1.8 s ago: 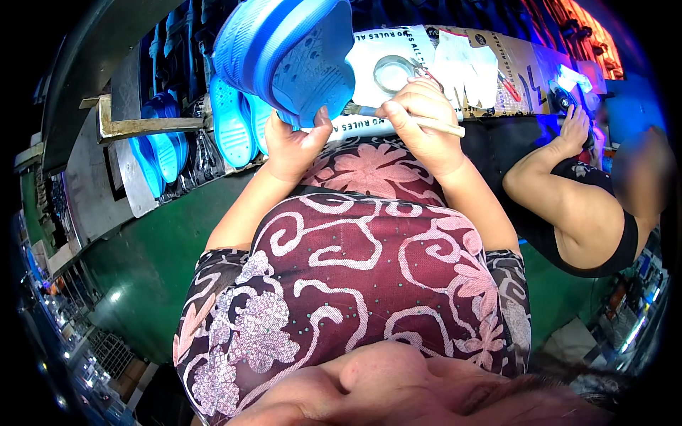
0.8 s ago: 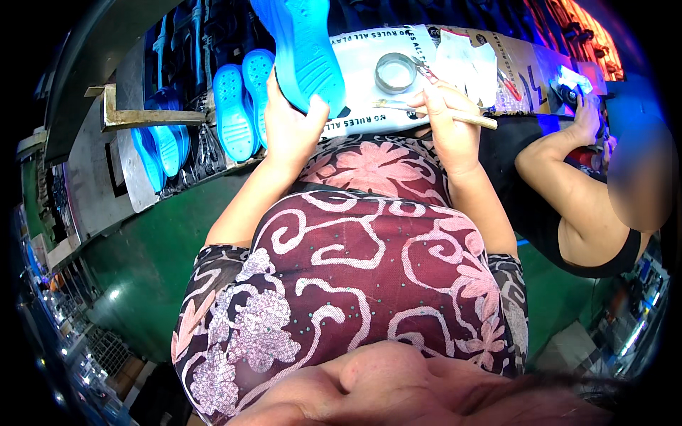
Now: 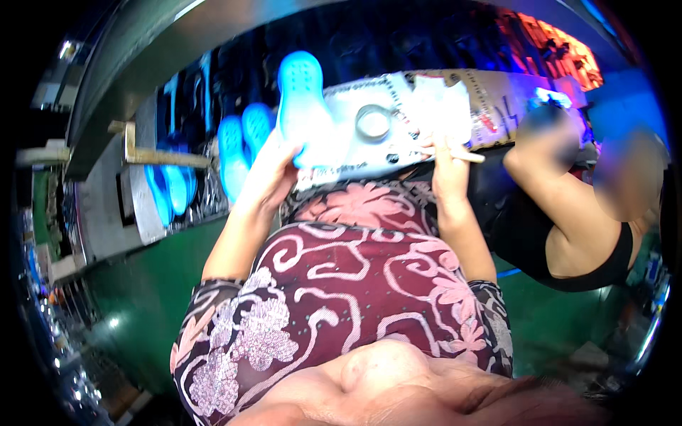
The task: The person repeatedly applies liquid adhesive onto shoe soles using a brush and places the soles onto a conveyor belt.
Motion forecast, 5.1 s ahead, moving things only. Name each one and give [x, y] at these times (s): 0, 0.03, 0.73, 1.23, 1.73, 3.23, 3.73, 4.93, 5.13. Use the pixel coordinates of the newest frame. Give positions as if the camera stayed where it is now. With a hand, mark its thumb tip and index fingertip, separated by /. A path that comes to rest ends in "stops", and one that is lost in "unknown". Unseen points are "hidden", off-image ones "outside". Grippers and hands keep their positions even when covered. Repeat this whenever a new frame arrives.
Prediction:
wooden-handled glue brush: [442, 152] [451, 140] [445, 160] [415, 149] [431, 145] [380, 150] [384, 154] [378, 159] [370, 158]
stack of blue shoe soles: [305, 109] [316, 96] hidden hidden hidden hidden hidden hidden hidden
stack of blue shoe soles: [259, 130] [259, 130] [259, 130] [259, 154] [262, 154] [290, 93] [287, 97] stops
left hand: [300, 144]/[304, 124] [300, 152]/[307, 129] outside [248, 172]/[241, 149] [247, 174]/[236, 167] [313, 147]/[299, 126] [312, 151]/[293, 124] [315, 152]/[296, 129] [318, 150]/[298, 128]
right hand: [433, 136]/[420, 147] [435, 138]/[421, 148] [446, 143]/[430, 153] [411, 134]/[398, 144] [425, 130]/[413, 140] [370, 135]/[365, 148] [368, 139]/[369, 151] [359, 147]/[364, 154] [345, 149]/[356, 152]

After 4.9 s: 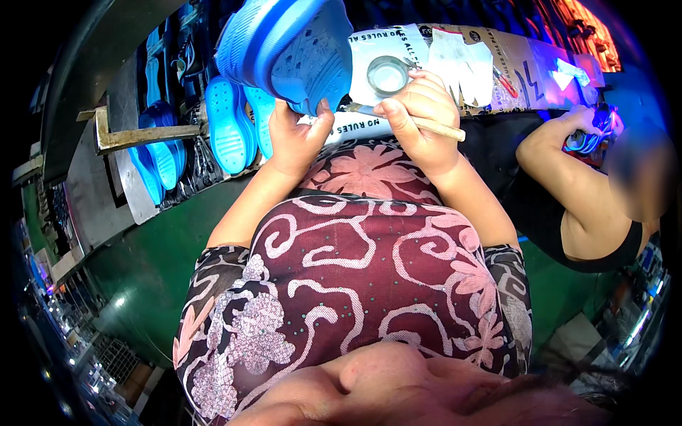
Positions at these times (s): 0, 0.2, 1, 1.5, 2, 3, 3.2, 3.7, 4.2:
wooden-handled glue brush: [405, 119] [397, 118] [433, 109] [426, 111] [449, 109] [468, 126] [467, 123] [432, 109] [443, 108]
stack of blue shoe soles: [292, 51] [293, 48] [286, 46] [315, 60] [307, 70] hidden hidden hidden hidden
stack of blue shoe soles: [230, 126] [230, 126] [230, 126] [230, 126] [230, 126] [230, 126] [230, 126] [225, 122] [225, 108]
left hand: [327, 105]/[305, 80] [330, 103]/[307, 79] [320, 98]/[296, 73] [319, 107]/[303, 78] [313, 104]/[316, 89] unknown
right hand: [384, 104]/[388, 112] [367, 105]/[379, 109] [425, 85]/[410, 102] [418, 87]/[404, 103] [454, 87]/[435, 99] [479, 109]/[459, 116] [476, 106]/[457, 114] [436, 88]/[419, 100] [449, 86]/[433, 97]

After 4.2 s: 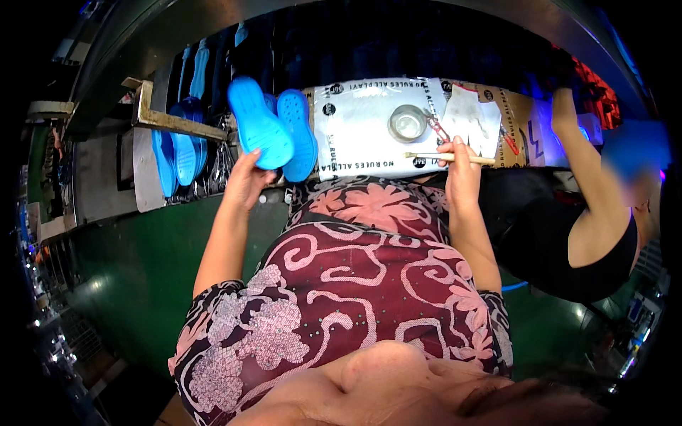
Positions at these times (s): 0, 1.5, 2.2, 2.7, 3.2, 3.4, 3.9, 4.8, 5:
wooden-handled glue brush: [450, 158] [408, 166] [420, 166] [421, 161] [442, 162] [447, 160] [462, 170] [445, 162] [430, 162]
stack of blue shoe soles: [259, 124] [324, 87] [327, 89] [331, 91] [320, 103] [324, 109] [467, 131] hidden hidden
left hand: [258, 149]/[263, 143] [338, 144]/[327, 119] [339, 141]/[328, 119] [339, 143]/[331, 119] [327, 129]/[328, 120] [326, 128]/[330, 123] [402, 146]/[416, 109] [270, 146]/[261, 130] [267, 154]/[256, 143]
right hand: [458, 139]/[443, 148] [390, 153]/[395, 157] [404, 150]/[407, 158] [407, 149]/[408, 155] [440, 146]/[429, 155] [451, 143]/[435, 151] [459, 156]/[446, 161] [446, 148]/[431, 155] [428, 146]/[415, 156]

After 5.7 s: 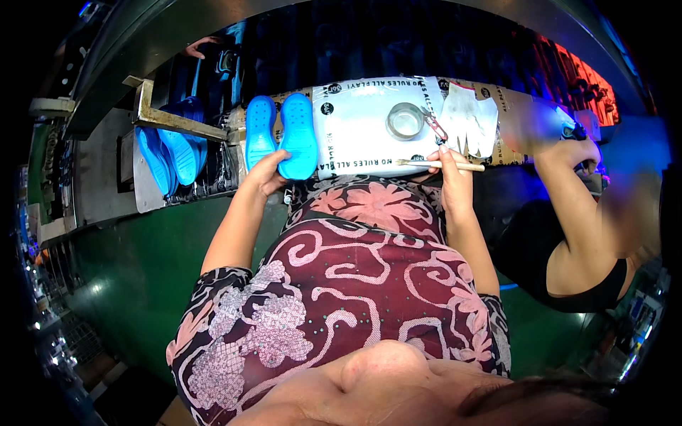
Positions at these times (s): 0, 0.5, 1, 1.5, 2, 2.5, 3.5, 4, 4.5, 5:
wooden-handled glue brush: [439, 164] [421, 159] [414, 162] [409, 165] [410, 164] [413, 168] [412, 176] [443, 166] [467, 165] [472, 173]
stack of blue shoe soles: [297, 136] [377, 92] [379, 99] [374, 98] [364, 98] [359, 97] [363, 112] [357, 96] [387, 103] hidden
left hand: [290, 154]/[292, 150] [340, 138]/[330, 114] [344, 138]/[334, 110] [345, 140]/[333, 113] [346, 140]/[332, 114] [346, 138]/[331, 114] [352, 138]/[348, 113] [336, 130]/[322, 106] [341, 124]/[344, 113] [579, 17]/[571, 23]
right hand: [444, 147]/[430, 159] [409, 143]/[402, 153] [403, 148]/[400, 157] [398, 150]/[396, 159] [398, 150]/[397, 158] [402, 151]/[397, 161] [394, 162]/[401, 168] [446, 148]/[430, 155] [471, 148]/[453, 153] [483, 159]/[463, 163]

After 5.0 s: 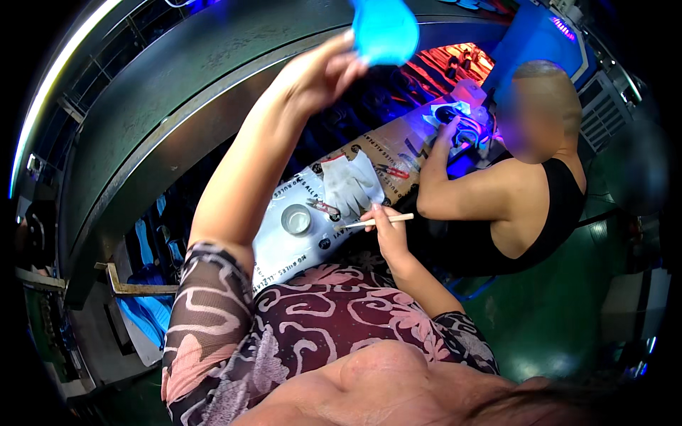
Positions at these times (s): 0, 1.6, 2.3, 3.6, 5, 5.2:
wooden-handled glue brush: [375, 222] [330, 210] [319, 240] [317, 243] [329, 237] [350, 219]
stack of blue shoe soles: hidden [252, 268] [235, 216] [236, 224] [229, 225] [233, 235]
left hand: [350, 44]/[359, 50] [248, 292]/[253, 291] [265, 254]/[250, 241] [269, 255]/[254, 243] [265, 253]/[249, 242] [254, 260]/[248, 249]
right hand: [375, 206]/[364, 219] [319, 211]/[322, 212] [307, 232]/[311, 244] [300, 238]/[307, 244] [314, 226]/[318, 238] [351, 201]/[339, 217]

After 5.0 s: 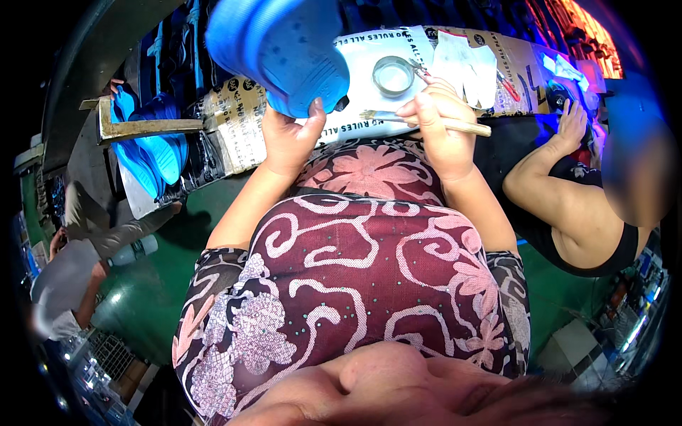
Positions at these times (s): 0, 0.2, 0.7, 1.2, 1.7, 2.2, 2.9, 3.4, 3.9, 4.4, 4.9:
wooden-handled glue brush: [426, 121] [460, 113] [461, 106] [460, 124] [460, 126] [361, 83] [190, 142] [199, 139] [250, 144] [294, 102] [291, 88]
stack of blue shoe soles: [283, 53] [285, 68] [299, 69] outside hidden hidden hidden hidden hidden hidden hidden
stack of blue shoe soles: [142, 163] [142, 163] [142, 163] [142, 163] [142, 163] [142, 163] [141, 164] [153, 200] [213, 206] [215, 118] [174, 132]
stack of blue shoe soles: [165, 147] [165, 147] [165, 147] [165, 147] [165, 147] [165, 147] [165, 141] [188, 152] [233, 154] [261, 106] [250, 105]
left hand: [320, 103]/[303, 83] [302, 108]/[297, 91] [288, 104]/[304, 113] [488, 50]/[491, 12] [482, 42]/[491, 36] [163, 203]/[165, 203] [147, 161]/[154, 158] [169, 192]/[176, 182] [242, 199]/[238, 189] [226, 119]/[226, 113] [223, 147]/[208, 135]
right hand: [413, 97]/[409, 114] [474, 93]/[446, 101] [482, 86]/[461, 94] [474, 107]/[452, 116] [474, 111]/[459, 117] [369, 53]/[354, 84] [176, 158]/[197, 123] [186, 158]/[207, 129] [243, 167]/[244, 142] [279, 122]/[297, 106] [281, 109]/[286, 88]

